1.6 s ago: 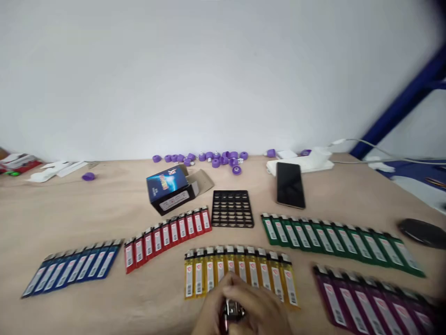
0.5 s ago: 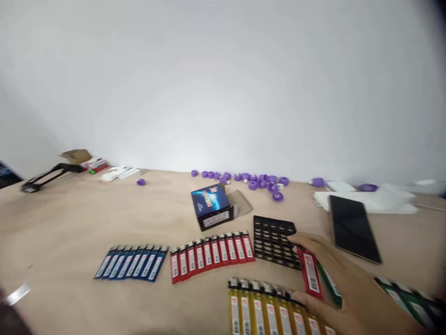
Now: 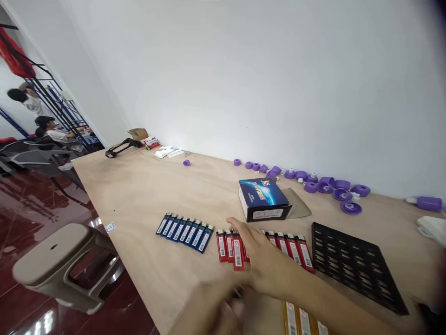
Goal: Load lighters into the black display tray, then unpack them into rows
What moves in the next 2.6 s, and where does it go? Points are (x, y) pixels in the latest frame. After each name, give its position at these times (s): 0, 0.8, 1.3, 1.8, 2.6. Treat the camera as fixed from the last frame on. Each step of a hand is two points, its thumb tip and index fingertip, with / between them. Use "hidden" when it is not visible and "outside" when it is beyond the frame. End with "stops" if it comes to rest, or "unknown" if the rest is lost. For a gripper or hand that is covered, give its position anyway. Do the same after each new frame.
red lighter: (238, 251) (233, 249) (221, 248) (213, 246) (215, 247)
dark blue lighter: (238, 292) (205, 249) (206, 235) (201, 231) (205, 262)
left hand: (221, 276)/(226, 263) (211, 241)/(209, 248) (210, 233)/(206, 236) (204, 230)/(201, 233) (209, 252)/(210, 244)
right hand: (228, 279)/(225, 221) (223, 272)/(222, 223) (211, 269)/(209, 220) (201, 268)/(200, 218) outside/(315, 282)

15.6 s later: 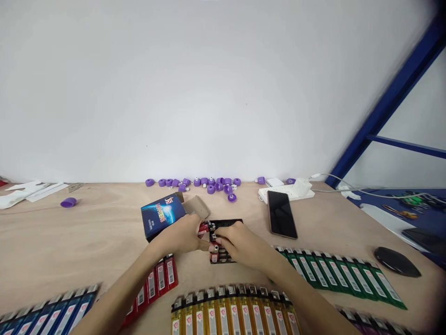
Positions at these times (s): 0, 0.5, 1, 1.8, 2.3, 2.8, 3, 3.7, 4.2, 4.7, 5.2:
red lighter: (203, 229) (210, 226) (229, 213) (220, 239) (218, 239) (217, 240) stops
red lighter: hidden hidden (199, 216) (204, 226) (204, 223) (205, 224) (204, 223) (227, 207) (220, 232) (218, 233) (216, 235)
left hand: (213, 249)/(208, 231) (224, 241)/(214, 242) (217, 231)/(204, 226) (219, 242)/(207, 231) (217, 240)/(205, 231) (218, 239)/(206, 232) (217, 236)/(207, 230) (223, 230)/(217, 227) (218, 236)/(210, 246) (218, 236)/(206, 237) (215, 231)/(207, 238)
right hand: (221, 238)/(222, 251) (219, 228)/(220, 226) (235, 202)/(238, 209) (222, 240)/(215, 244) (221, 239)/(224, 249) (221, 240)/(219, 247) (223, 235)/(215, 235) (235, 204)/(234, 207) (225, 223)/(224, 229) (220, 232)/(218, 237) (224, 233)/(215, 236)

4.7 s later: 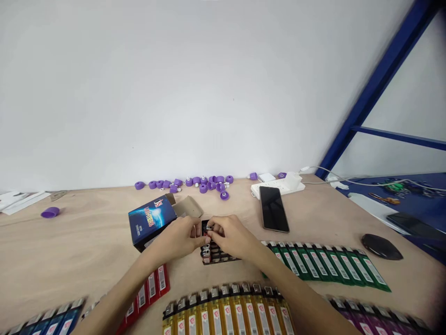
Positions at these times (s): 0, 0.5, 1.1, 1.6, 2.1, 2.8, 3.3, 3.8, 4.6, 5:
red lighter: (162, 279) (162, 279) (162, 279) (162, 279) (173, 274) (231, 241) (228, 249) (221, 263) (230, 206) (218, 218)
red lighter: (152, 286) (152, 286) (152, 286) (152, 286) (161, 281) (217, 241) (213, 248) (197, 249) (193, 212) (194, 226)
left hand: (208, 236)/(196, 239) (205, 232)/(197, 239) (189, 226)/(183, 239) (152, 302)/(163, 256) (169, 292)/(172, 243) (214, 237)/(211, 200) (212, 220)/(214, 230) (224, 236)/(222, 239) (203, 210)/(198, 217) (208, 234)/(197, 236)
right hand: (211, 232)/(209, 237) (215, 233)/(206, 236) (220, 217)/(214, 220) (229, 207)/(226, 203) (233, 206)/(229, 206) (204, 232)/(206, 235) (199, 256)/(202, 246) (191, 286)/(198, 266) (222, 203)/(224, 208) (215, 218)/(214, 223)

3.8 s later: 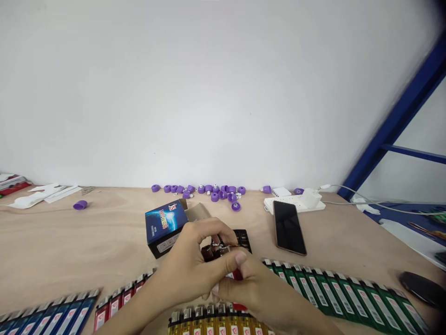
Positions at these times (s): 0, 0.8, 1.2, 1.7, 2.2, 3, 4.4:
red lighter: (235, 273) (242, 218) (229, 228) (223, 236) (220, 242) hidden (217, 241)
red lighter: (212, 255) (207, 218) (206, 233) (206, 231) (207, 233) (213, 230) (218, 234)
left hand: (238, 246)/(236, 248) (216, 218)/(211, 224) (219, 243)/(208, 244) (219, 238)/(211, 245) (221, 242)/(212, 247) (220, 235)/(225, 213) (213, 231)/(212, 223)
right hand: (205, 291)/(212, 272) (235, 213)/(236, 219) (226, 228)/(225, 232) (223, 230)/(222, 237) (222, 237)/(219, 250) (221, 224)/(219, 230) (229, 235)/(216, 235)

